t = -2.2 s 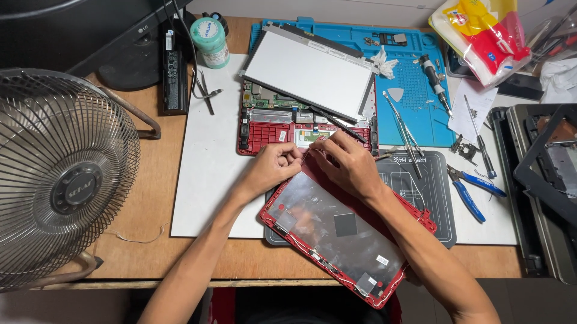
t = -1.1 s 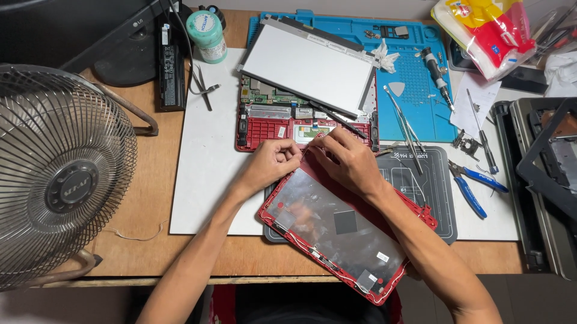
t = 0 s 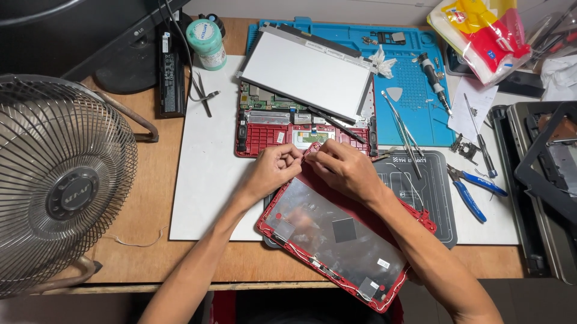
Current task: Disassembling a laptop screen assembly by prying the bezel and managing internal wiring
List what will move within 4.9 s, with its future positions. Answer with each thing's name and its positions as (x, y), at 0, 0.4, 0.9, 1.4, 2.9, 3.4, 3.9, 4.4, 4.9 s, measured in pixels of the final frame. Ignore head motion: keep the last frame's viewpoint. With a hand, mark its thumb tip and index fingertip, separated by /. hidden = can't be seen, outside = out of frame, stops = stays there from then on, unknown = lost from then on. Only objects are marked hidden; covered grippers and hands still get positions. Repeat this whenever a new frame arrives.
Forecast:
right hand: (316, 162)/(311, 160) (315, 162)/(311, 161) (313, 161)/(311, 161) (309, 168)/(306, 154) (319, 157)/(316, 151) (320, 155)/(321, 150) (318, 167)/(318, 162) (318, 166)/(319, 162) (315, 161)/(318, 156)

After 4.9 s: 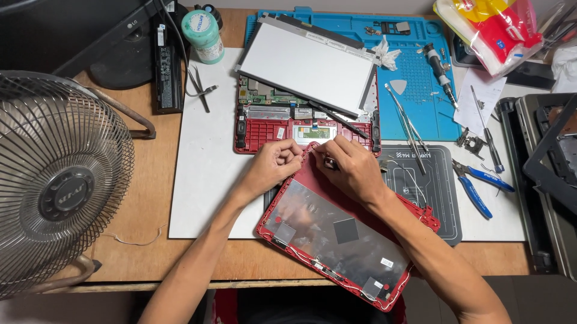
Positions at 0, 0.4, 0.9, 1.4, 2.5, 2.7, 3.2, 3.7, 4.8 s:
left hand: (301, 161)/(302, 160) (302, 162)/(301, 162) (301, 163)/(301, 162) (298, 164)/(305, 161) (293, 171)/(302, 163) (297, 170)/(303, 162) (297, 169)/(302, 162) (296, 166)/(303, 162) (299, 171)/(302, 162)
right hand: (316, 157)/(319, 152) (318, 156)/(317, 152) (317, 155)/(315, 151) (318, 156)/(316, 151) (317, 156)/(315, 151) (316, 157)/(315, 153) (317, 156)/(313, 152) (315, 169)/(307, 165) (317, 167)/(313, 163)

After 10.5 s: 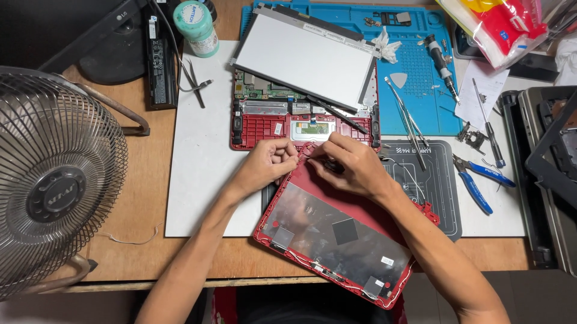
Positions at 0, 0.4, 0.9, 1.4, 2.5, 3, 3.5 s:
left hand: (299, 163)/(296, 164) (297, 165)/(296, 164) (298, 163)/(305, 152) (303, 170)/(311, 157) (299, 171)/(295, 169) (297, 170)/(293, 170) (293, 167)/(294, 165)
right hand: (312, 164)/(313, 156) (312, 169)/(317, 164) (320, 158)/(323, 159) (321, 172)/(329, 170) (310, 161)/(311, 161) stops

